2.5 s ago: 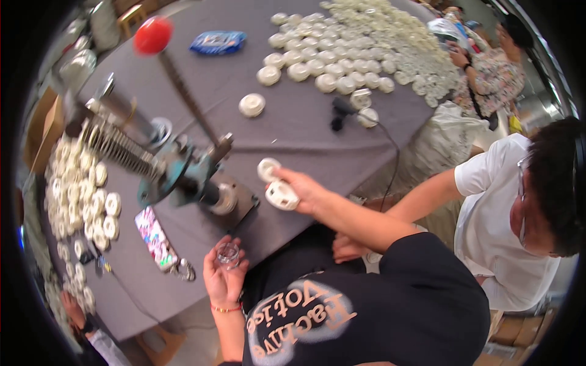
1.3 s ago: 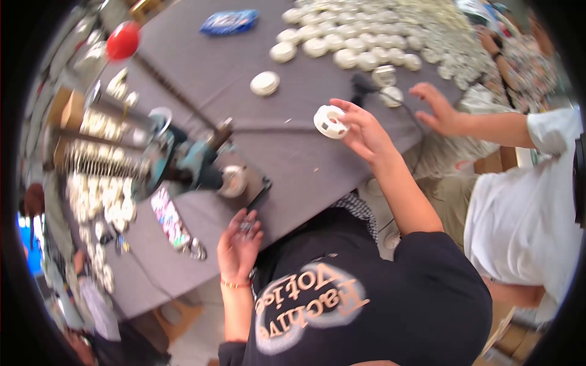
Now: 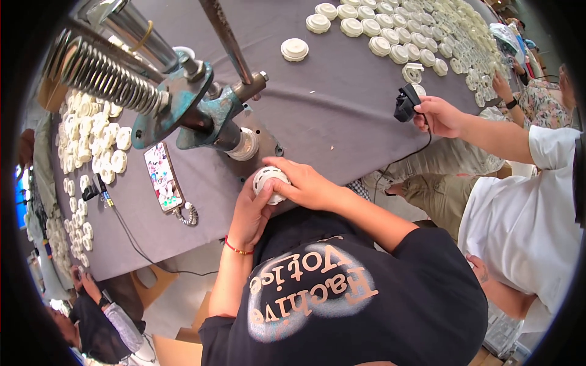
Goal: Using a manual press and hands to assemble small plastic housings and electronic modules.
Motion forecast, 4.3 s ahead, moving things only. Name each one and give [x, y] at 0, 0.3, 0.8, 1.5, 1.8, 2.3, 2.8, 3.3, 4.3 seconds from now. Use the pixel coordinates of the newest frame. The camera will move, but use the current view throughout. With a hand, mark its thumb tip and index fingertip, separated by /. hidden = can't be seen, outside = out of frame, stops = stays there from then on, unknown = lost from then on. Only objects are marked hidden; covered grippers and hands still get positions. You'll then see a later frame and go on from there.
white round plastic housing: [270, 183] [311, 106] [347, 74] stops
black-and-white checkered cloth: [358, 189] [358, 189] [358, 189] [338, 183] [336, 198] [370, 211] [416, 207] [414, 154] [327, 214]
left hand: [268, 181]/[269, 167] [257, 183]/[261, 167] [237, 189]/[240, 182] [233, 221]/[231, 217] [232, 226]/[231, 223] [236, 239]/[237, 237] [219, 247]/[221, 246] [204, 261]/[207, 260] [259, 212]/[266, 213]
right hand: [271, 184]/[265, 167] [311, 104]/[317, 90] [345, 109]/[349, 92] [342, 192]/[351, 174] [349, 207]/[348, 195] [391, 210]/[389, 211] [464, 164]/[463, 162] [441, 128]/[443, 107] [287, 234]/[285, 214]

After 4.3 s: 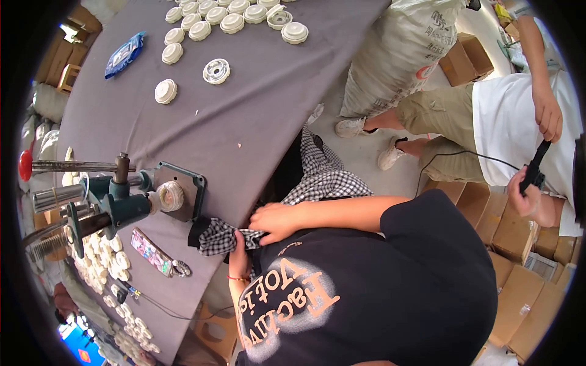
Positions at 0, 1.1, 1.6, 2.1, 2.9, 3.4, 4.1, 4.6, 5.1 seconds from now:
black-and-white checkered cloth: [298, 197] [254, 164] [270, 126] [190, 297] [259, 259] [305, 201] stops
black camera with strap and cable: [122, 292] [122, 292] [122, 292] [122, 292] outside [174, 309] [187, 206] [176, 212] [177, 206]
yellow binder clip: [137, 294] [137, 294] [137, 294] [137, 294] [162, 292] [191, 288] [207, 258] [222, 230] [224, 229]
blue binder clip: [132, 289] [132, 289] [132, 289] [132, 289] [155, 292] [181, 294] [201, 256] [221, 220] [220, 216]
left hand: [236, 232]/[248, 227] [265, 240]/[215, 184] [206, 314]/[206, 322] [185, 314]/[191, 307] outside [223, 288]/[220, 279] [194, 239]/[176, 207] [167, 230]/[176, 211] [167, 226]/[175, 206]
right hand: [266, 237]/[257, 221] [193, 183]/[179, 174] [200, 126]/[181, 119] [203, 359]/[188, 355] [262, 262]/[254, 262] [217, 300]/[167, 273] [215, 210]/[197, 176] [204, 220]/[179, 185] [202, 209]/[181, 183]

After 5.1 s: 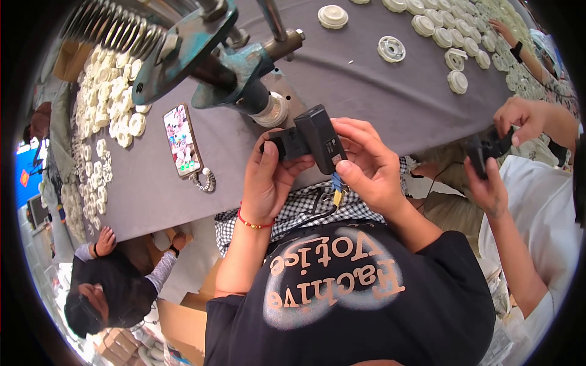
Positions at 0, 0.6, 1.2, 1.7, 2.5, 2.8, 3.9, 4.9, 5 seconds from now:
black camera with strap and cable: [309, 140] [300, 131] [291, 140] [288, 154] [287, 160] [290, 154] [288, 163] [279, 161] [280, 164]
yellow binder clip: [338, 198] [307, 193] [295, 199] [300, 205] [297, 205] [299, 201] [286, 216] [255, 211] [257, 211]
blue binder clip: [337, 181] [317, 179] [302, 186] [301, 195] [297, 197] [299, 191] [291, 204] [257, 204] [258, 205]
left hand: [262, 143]/[283, 130] [273, 135]/[309, 126] [269, 146]/[305, 135] [289, 169]/[310, 140] [283, 160]/[305, 141] [282, 156]/[303, 141] [281, 154]/[287, 144] [266, 220]/[266, 208] [266, 219]/[263, 204]
right hand: [337, 166]/[335, 123] [445, 157]/[452, 140] [464, 137]/[451, 113] [425, 49]/[442, 23] [390, 36]/[393, 26] [318, 110]/[309, 102] [302, 162]/[294, 150] [274, 166]/[276, 139] [274, 166]/[278, 138]

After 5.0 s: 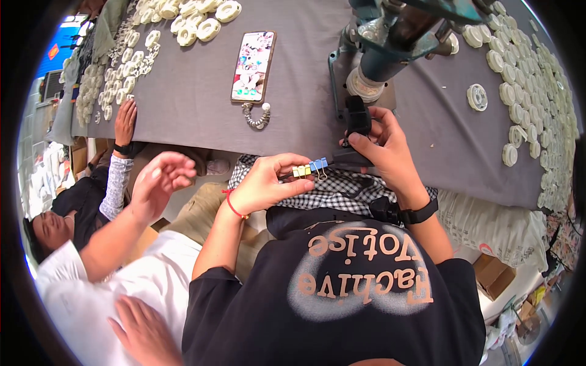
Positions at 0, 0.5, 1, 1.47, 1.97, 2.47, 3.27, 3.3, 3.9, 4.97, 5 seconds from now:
black camera with strap and cable: [355, 137] [385, 122] [400, 122] [374, 128] [341, 136] [353, 127] [373, 129] [375, 130] [369, 145] [340, 121] [340, 120]
yellow binder clip: [301, 171] [233, 164] [221, 128] [210, 93] stops
blue binder clip: [319, 165] [340, 134] [358, 126] [325, 139] [284, 148] [279, 137] [220, 100] stops
left hand: [310, 183]/[311, 167] [242, 168]/[247, 161] [350, 125]/[349, 127] [354, 146]/[354, 144] [272, 163]/[300, 145] [275, 141]/[301, 120] [218, 116]/[212, 121] [214, 119]/[207, 124] [355, 159]/[354, 130] [324, 137]/[329, 128] [323, 136]/[327, 128]
right hand: [351, 136]/[360, 113] [389, 116]/[400, 99] [405, 114]/[411, 102] [370, 130]/[386, 109] [340, 134]/[353, 113] [346, 129]/[370, 102] [365, 128]/[384, 104] [363, 128]/[381, 104] [395, 110]/[367, 134] [339, 148]/[350, 131] [340, 149]/[351, 131]

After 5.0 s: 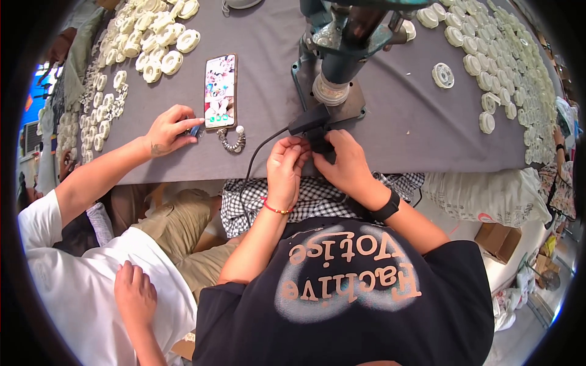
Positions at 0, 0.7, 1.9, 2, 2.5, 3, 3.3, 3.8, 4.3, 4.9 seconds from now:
black camera with strap and cable: [313, 128] [287, 126] [280, 132] [277, 129] [258, 160] [254, 199] [244, 190] [246, 182] stops
left hand: [300, 148]/[303, 139] [289, 137]/[295, 123] [294, 158]/[298, 132] [286, 153]/[290, 127] [265, 147]/[271, 115] [251, 103]/[270, 89] [299, 110]/[298, 101] [300, 105]/[304, 104] [312, 113]/[305, 100] [263, 92]/[276, 85]
right hand: [318, 156]/[325, 137] [315, 173]/[305, 156] [305, 161]/[306, 153] [300, 167]/[300, 162] [288, 194]/[281, 185] [286, 210]/[281, 204] [289, 183]/[288, 177] [281, 186]/[276, 182] [282, 178]/[285, 175] [286, 178]/[287, 170]

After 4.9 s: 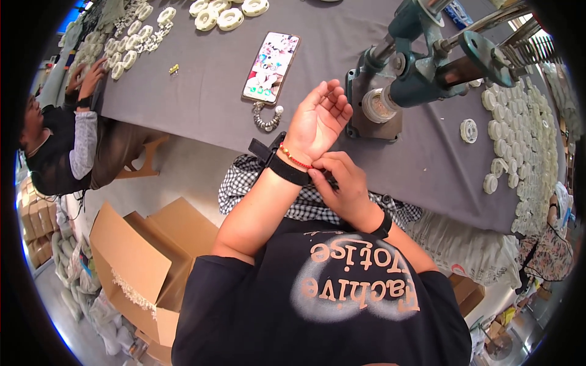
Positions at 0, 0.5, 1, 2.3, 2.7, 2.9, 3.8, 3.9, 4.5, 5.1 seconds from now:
black camera with strap and cable: [273, 157] [268, 170] [267, 164] [292, 167] [295, 166] [295, 176] [299, 216] [299, 214] [304, 215] [252, 183]
left hand: [321, 84]/[335, 83] [353, 125]/[355, 115] [324, 93]/[337, 96] [309, 56]/[303, 46] [302, 52]/[294, 42] [334, 78]/[331, 65] [414, 239]/[418, 233] [416, 239]/[420, 230] [410, 264]/[424, 238] [305, 105]/[291, 82]
right hand: [313, 171]/[319, 165] [303, 176]/[301, 162] [307, 187]/[296, 186] [291, 152]/[285, 154] [289, 173]/[297, 161] [328, 155]/[303, 161] [296, 178]/[297, 175] [300, 180]/[300, 175] [311, 183]/[307, 181] [412, 150]/[393, 144]

